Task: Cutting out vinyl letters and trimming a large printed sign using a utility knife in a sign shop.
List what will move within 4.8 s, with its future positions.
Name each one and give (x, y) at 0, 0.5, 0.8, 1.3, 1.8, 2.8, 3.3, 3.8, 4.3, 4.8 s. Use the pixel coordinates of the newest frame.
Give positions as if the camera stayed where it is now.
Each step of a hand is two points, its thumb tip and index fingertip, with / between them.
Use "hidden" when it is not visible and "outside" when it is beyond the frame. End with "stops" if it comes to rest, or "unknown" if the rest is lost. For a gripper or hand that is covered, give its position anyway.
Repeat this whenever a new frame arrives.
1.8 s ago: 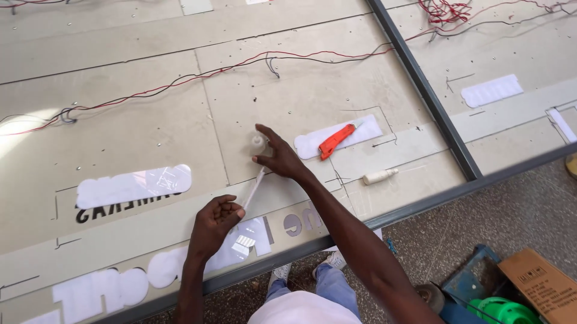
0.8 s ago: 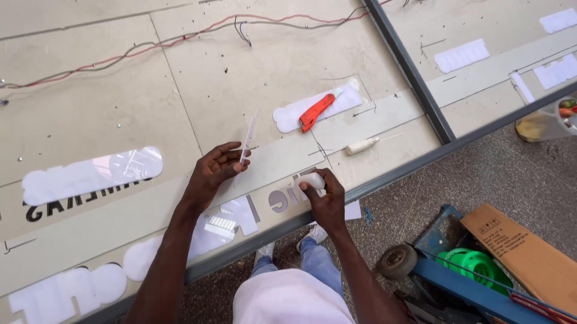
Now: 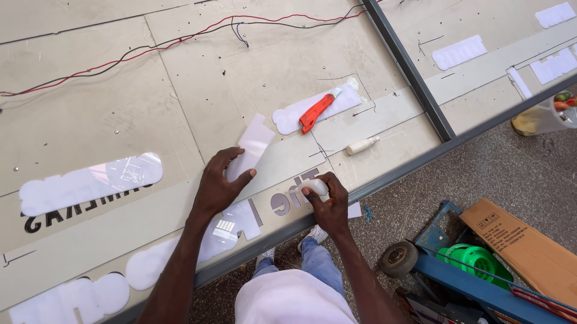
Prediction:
white acrylic cut-out piece: (251, 148) (251, 151) (252, 153) (255, 154) (256, 154) (266, 162) (267, 163) (264, 162) (264, 161) (268, 165)
translucent glue squeeze bottle: (315, 188) (307, 188) (302, 189) (297, 193) (296, 198) (301, 200) (309, 198) (315, 193) (316, 191) (318, 197)
left hand: (255, 172)/(241, 151) (251, 173)/(240, 152) (251, 174)/(241, 153) (252, 176)/(245, 155) (251, 175)/(245, 154) (260, 186)/(258, 162) (260, 186)/(259, 162) (258, 185)/(256, 160) (259, 184)/(255, 157) (262, 187)/(260, 159)
right hand: (305, 187)/(313, 184) (296, 189)/(306, 186) (293, 189)/(303, 186) (287, 194)/(297, 190) (286, 199)/(295, 194) (289, 203)/(297, 197) (299, 198)/(306, 195) (305, 193)/(312, 190) (306, 190)/(315, 188) (307, 196)/(317, 195)

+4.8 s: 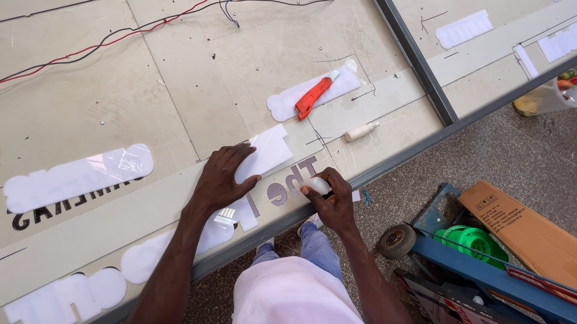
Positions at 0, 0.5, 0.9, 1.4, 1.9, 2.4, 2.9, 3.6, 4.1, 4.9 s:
white acrylic cut-out piece: (263, 155) (263, 154) (264, 155) (264, 154) (255, 148) (250, 143) stops
translucent glue squeeze bottle: (316, 186) (313, 193) (305, 196) (298, 194) (310, 180) (324, 171) (314, 181) (319, 180) (318, 175) (325, 177)
left hand: (258, 178)/(255, 149) (257, 177)/(254, 148) (257, 177)/(255, 148) (257, 176)/(255, 147) (253, 172)/(243, 138) (252, 165)/(234, 135) stops
right hand: (304, 186)/(314, 184) (303, 193)/(311, 192) (294, 199)/(303, 196) (286, 196)/(296, 193) (302, 181)/(308, 179) (315, 172)/(322, 165) (302, 181)/(310, 176) (307, 178)/(316, 175) (306, 175)/(315, 170) (313, 174)/(323, 171)

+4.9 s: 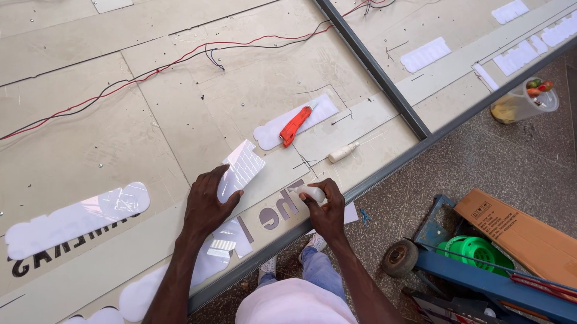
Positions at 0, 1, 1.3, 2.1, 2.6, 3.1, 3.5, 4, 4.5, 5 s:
translucent glue squeeze bottle: (312, 194) (321, 187) (328, 183) (330, 192) (334, 198) (336, 207) (329, 207) (321, 197) (317, 195) (324, 208)
right hand: (300, 193)/(310, 189) (309, 187)/(319, 182) (315, 182)/(325, 179) (320, 189)/(330, 188) (323, 197)/(333, 194) (321, 206)/(331, 202) (316, 209)/(325, 203) (309, 197)/(318, 192) (304, 195)/(313, 190) (312, 210)/(320, 203)

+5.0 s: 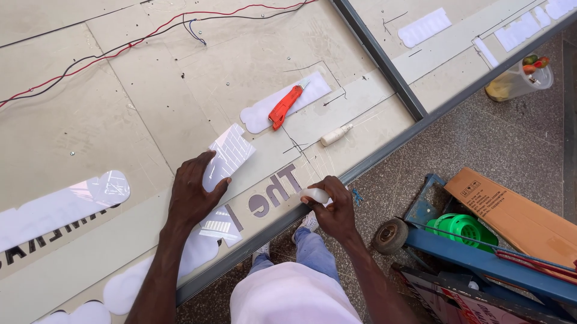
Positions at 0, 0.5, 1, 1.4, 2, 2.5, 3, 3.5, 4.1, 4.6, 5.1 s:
white acrylic cut-out piece: (227, 157) (227, 157) (226, 156) (226, 156) (226, 157) (227, 157) (225, 156) (223, 159) (199, 151) (197, 163) (190, 166)
translucent glue squeeze bottle: (315, 195) (310, 202) (302, 194) (303, 197) (303, 206) (296, 207) (314, 190) (332, 178) (313, 106) stops
left hand: (229, 179)/(213, 154) (230, 179)/(213, 154) (229, 177)/(212, 151) (229, 178)/(212, 152) (229, 179)/(213, 152) (229, 178)/(213, 152) (227, 179)/(211, 152) (206, 171)/(215, 151) (175, 160)/(200, 144) (172, 177)/(199, 160) (171, 186)/(209, 160)
right hand: (302, 197)/(310, 190) (297, 207)/(304, 199) (289, 196)/(298, 191) (288, 200)/(296, 194) (289, 209)/(297, 203) (281, 211)/(288, 203) (311, 189)/(311, 187) (328, 181)/(330, 165) (316, 117)/(341, 83) (229, 182)/(209, 141) (206, 225)/(184, 187)

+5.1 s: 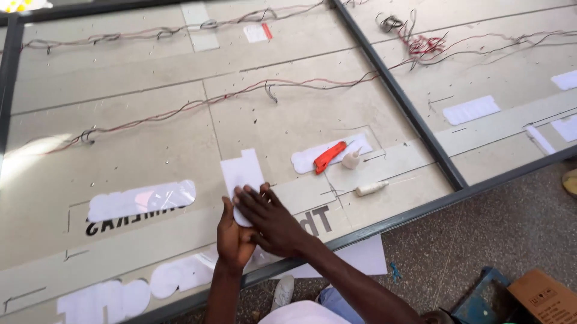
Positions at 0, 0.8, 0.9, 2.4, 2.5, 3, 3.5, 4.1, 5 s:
white acrylic cut-out piece: (243, 185) (296, 218) (296, 218) (297, 224) (298, 225) (305, 229) stops
left hand: (226, 197)/(258, 186) (289, 240)/(288, 208) (289, 241)/(290, 210) (276, 247)/(268, 221) (277, 249)/(269, 223) (287, 257)/(279, 226) (291, 255)/(281, 226) stops
right hand: (243, 234)/(235, 200) (317, 229)/(306, 192) (318, 233)/(306, 193) (330, 219)/(326, 205) (330, 219)/(326, 203) (333, 216)/(332, 205) stops

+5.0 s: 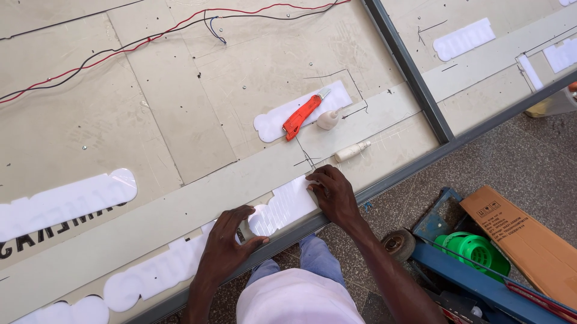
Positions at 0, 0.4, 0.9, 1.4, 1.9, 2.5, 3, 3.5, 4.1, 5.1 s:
white acrylic cut-out piece: (283, 207) (282, 205) (279, 201) (276, 197) (279, 203) stops
left hand: (267, 240)/(254, 211) (263, 236)/(249, 209) (258, 226)/(243, 201) (253, 219)/(241, 197) (260, 229)/(245, 200) (265, 241)/(253, 209) (268, 241)/(255, 209) (263, 240)/(256, 209) stops

